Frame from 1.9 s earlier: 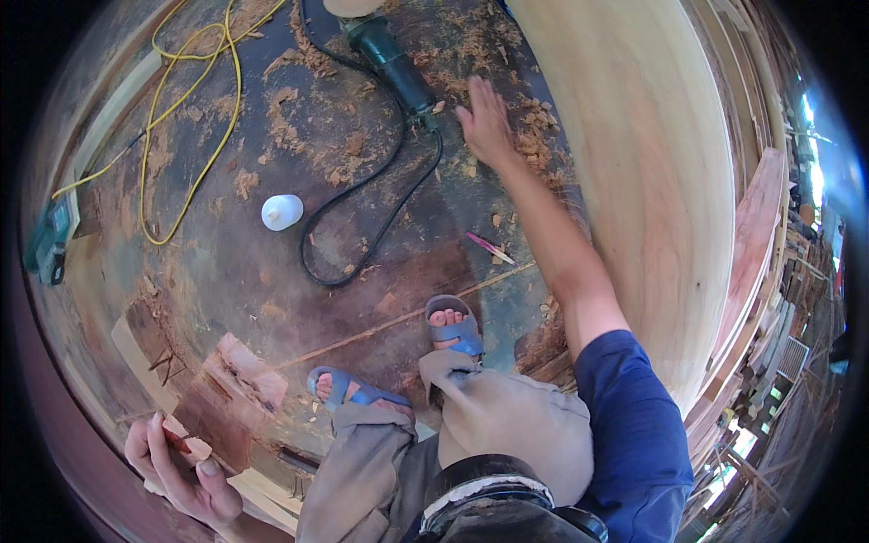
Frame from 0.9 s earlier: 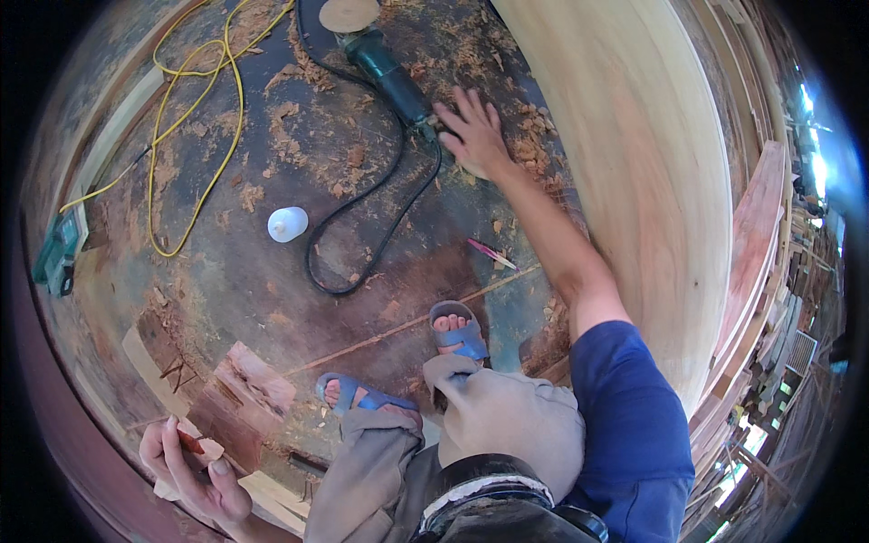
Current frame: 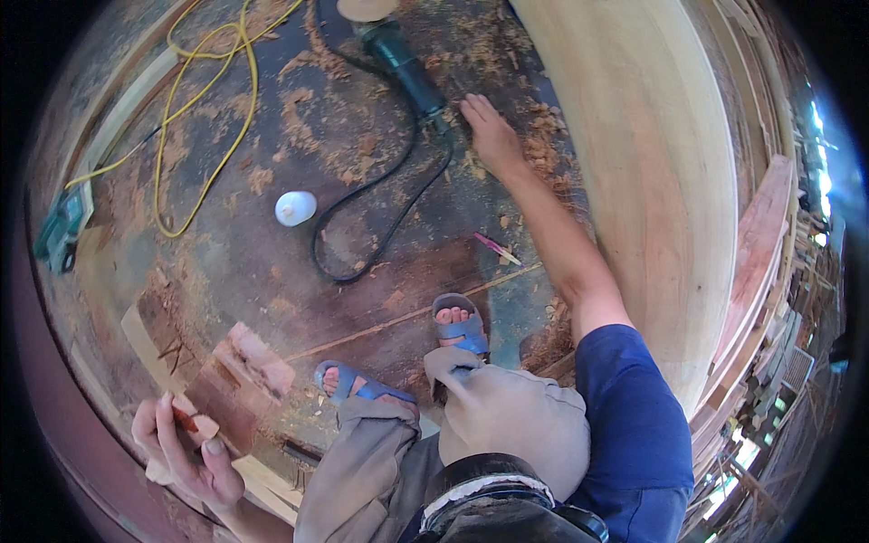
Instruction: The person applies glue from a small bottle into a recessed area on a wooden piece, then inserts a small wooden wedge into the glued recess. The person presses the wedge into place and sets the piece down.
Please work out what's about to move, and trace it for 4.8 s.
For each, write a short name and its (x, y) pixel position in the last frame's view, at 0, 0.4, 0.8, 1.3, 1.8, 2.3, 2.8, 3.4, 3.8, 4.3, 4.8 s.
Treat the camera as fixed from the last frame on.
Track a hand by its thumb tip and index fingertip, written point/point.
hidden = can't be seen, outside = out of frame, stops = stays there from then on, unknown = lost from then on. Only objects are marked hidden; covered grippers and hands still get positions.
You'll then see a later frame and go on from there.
notched wooden piece with a reddish stain: (231, 394) (215, 412) (222, 411) (234, 442) stops
left hand: (201, 439)/(156, 389) (227, 426)/(176, 381) (206, 415)/(164, 369) (216, 417)/(164, 371) (212, 416)/(161, 372) (209, 413)/(159, 370) (207, 413)/(156, 368) (208, 413)/(157, 369) (212, 415)/(161, 374) (213, 413)/(159, 371) (206, 410)/(156, 370)
right hand: (472, 121)/(466, 104) (503, 136)/(495, 125) (413, 204)/(402, 191) (209, 388)/(183, 380) (206, 394)/(168, 394) unknown

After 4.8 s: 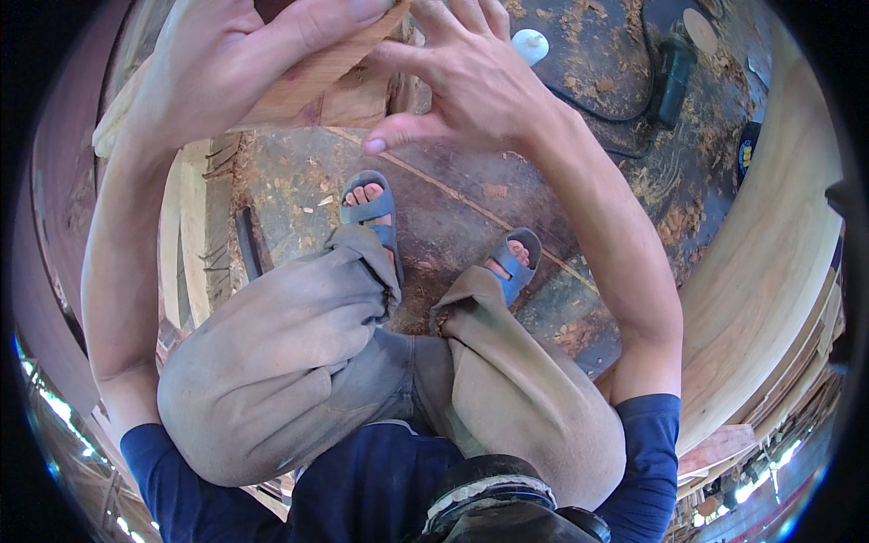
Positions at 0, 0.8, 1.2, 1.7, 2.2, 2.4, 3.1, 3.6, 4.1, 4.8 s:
notched wooden piece with a reddish stain: (319, 81) (320, 83) (343, 72) (350, 56) (342, 57) (340, 54) (363, 48) (369, 43) (361, 40) (375, 42)
left hand: (356, 13)/outside (379, 18)/outside (363, 12)/outside (285, 20)/outside (267, 31)/outside (262, 31)/outside (291, 27)/outside (330, 41)/outside (338, 42)/outside (342, 48)/outside
right hand: (368, 138)/(344, 24) (354, 123)/outside (467, 31)/(481, 3) (637, 213)/(645, 211) (635, 197)/(642, 189) (652, 220)/(658, 219) (657, 207)/(656, 208) (556, 160)/(557, 152) (486, 198)/(490, 190) (487, 196)/(489, 189)

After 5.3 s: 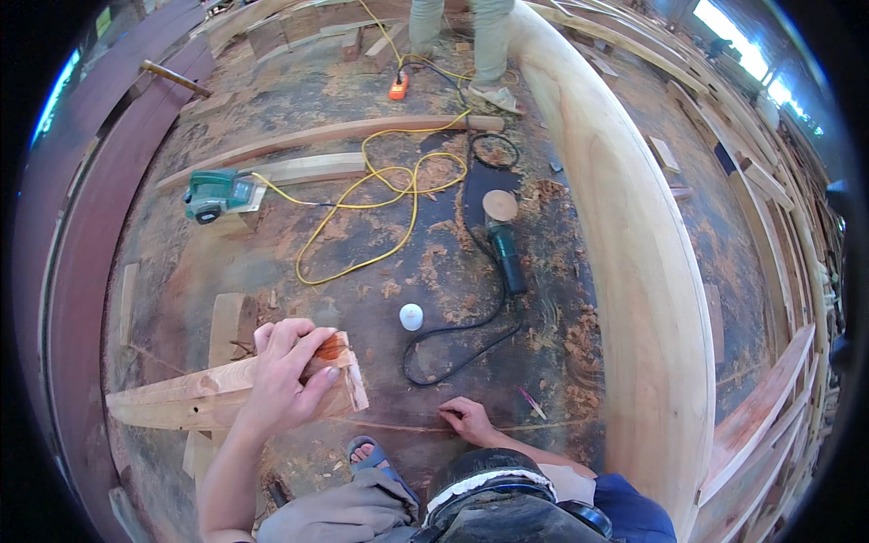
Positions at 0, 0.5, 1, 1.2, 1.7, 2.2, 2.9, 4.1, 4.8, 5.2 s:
left hand: (330, 375)/(325, 336) (323, 373)/(322, 328) (314, 372)/(312, 326) (312, 370)/(310, 324) (310, 369)/(305, 323) (305, 371)/(301, 323) (320, 370)/(315, 323) (298, 369)/(297, 318) (302, 367)/(300, 317) (286, 368)/(282, 321)
right hand: (442, 414)/(441, 408) (448, 414)/(448, 409) (446, 409)/(445, 403) (443, 411)/(442, 403) (395, 375)/(391, 360) (322, 358)/(307, 337) (341, 333)/(340, 332) (355, 396)/(339, 360) (346, 431)/(319, 381) (467, 364)/(472, 348)

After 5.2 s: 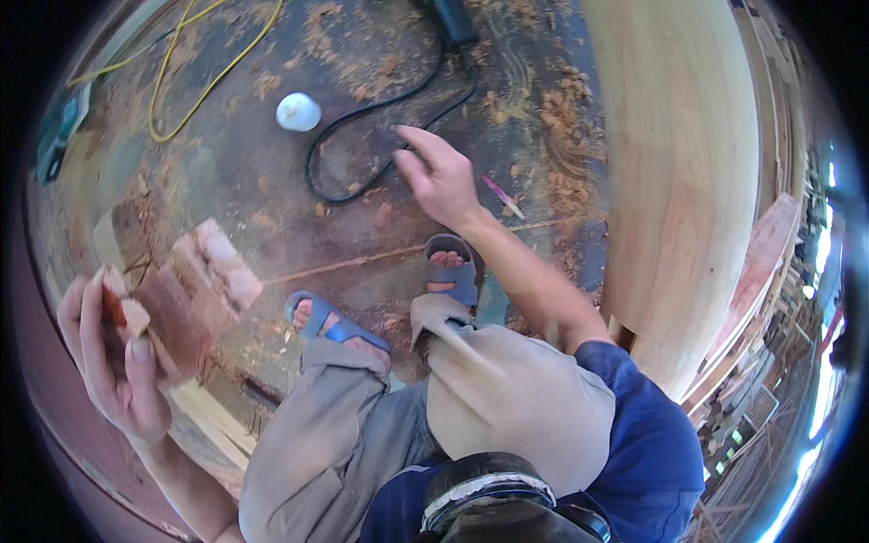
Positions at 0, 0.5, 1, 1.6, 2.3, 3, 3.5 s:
left hand: (128, 337)/(94, 274) (123, 343)/(92, 280) (120, 345)/(87, 283) (110, 346)/(84, 286) (110, 350)/(82, 288) (121, 352)/(83, 288) (120, 347)/(88, 284)
right hand: (400, 161)/(403, 134) (499, 123)/(516, 100) (462, 151)/(478, 117) (543, 200)/(579, 188) (544, 159)/(577, 153) (505, 201)/(538, 177) (509, 128)/(536, 106)

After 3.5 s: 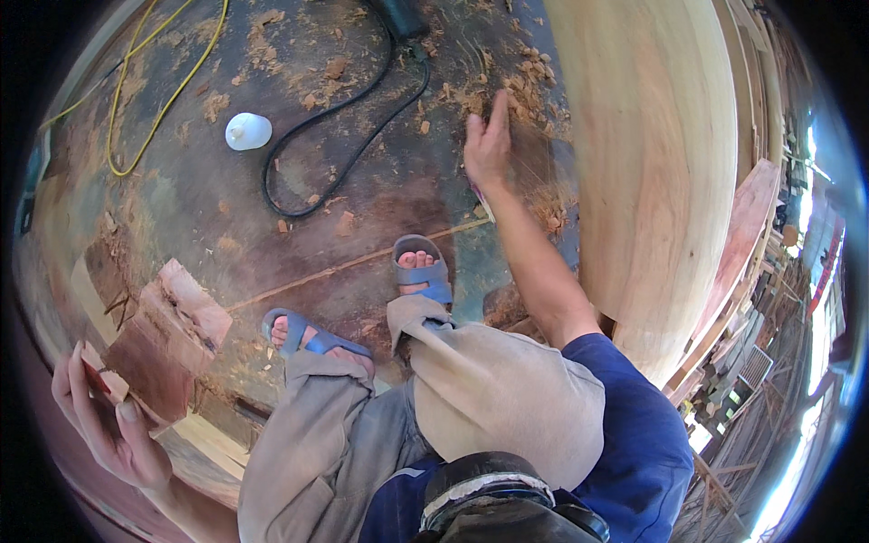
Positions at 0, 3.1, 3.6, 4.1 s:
notched wooden piece with a reddish stain: (156, 346) hidden hidden (170, 414)
right hand: (469, 117)/(497, 92) (103, 316)/(78, 307) (190, 342)/(130, 307) (223, 358)/(150, 317)

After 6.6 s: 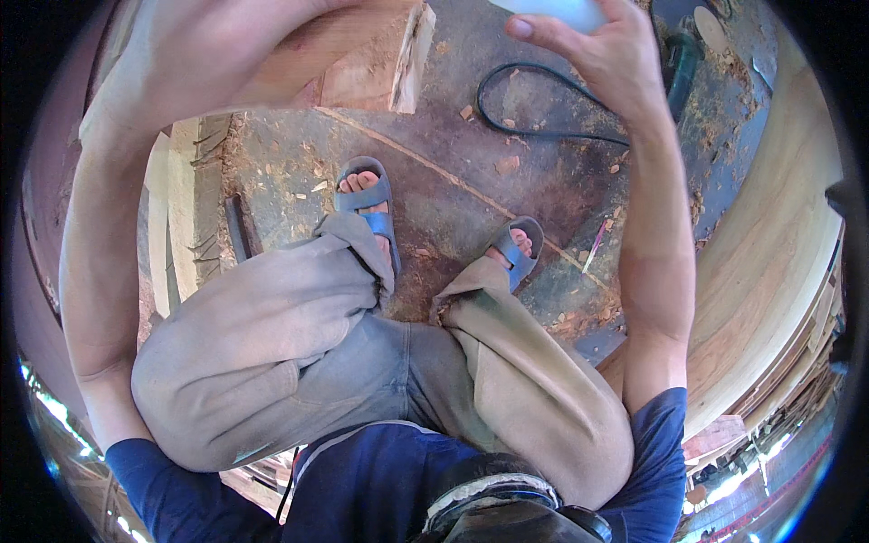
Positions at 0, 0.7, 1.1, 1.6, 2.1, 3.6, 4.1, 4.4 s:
small white glue bottle: (554, 11) (454, 24) (420, 34) (426, 35) (432, 37) (442, 15) (457, 21) (507, 12)
right hand: (507, 25)/outside (468, 17)/outside (466, 10)/outside outside outside outside outside (493, 18)/outside

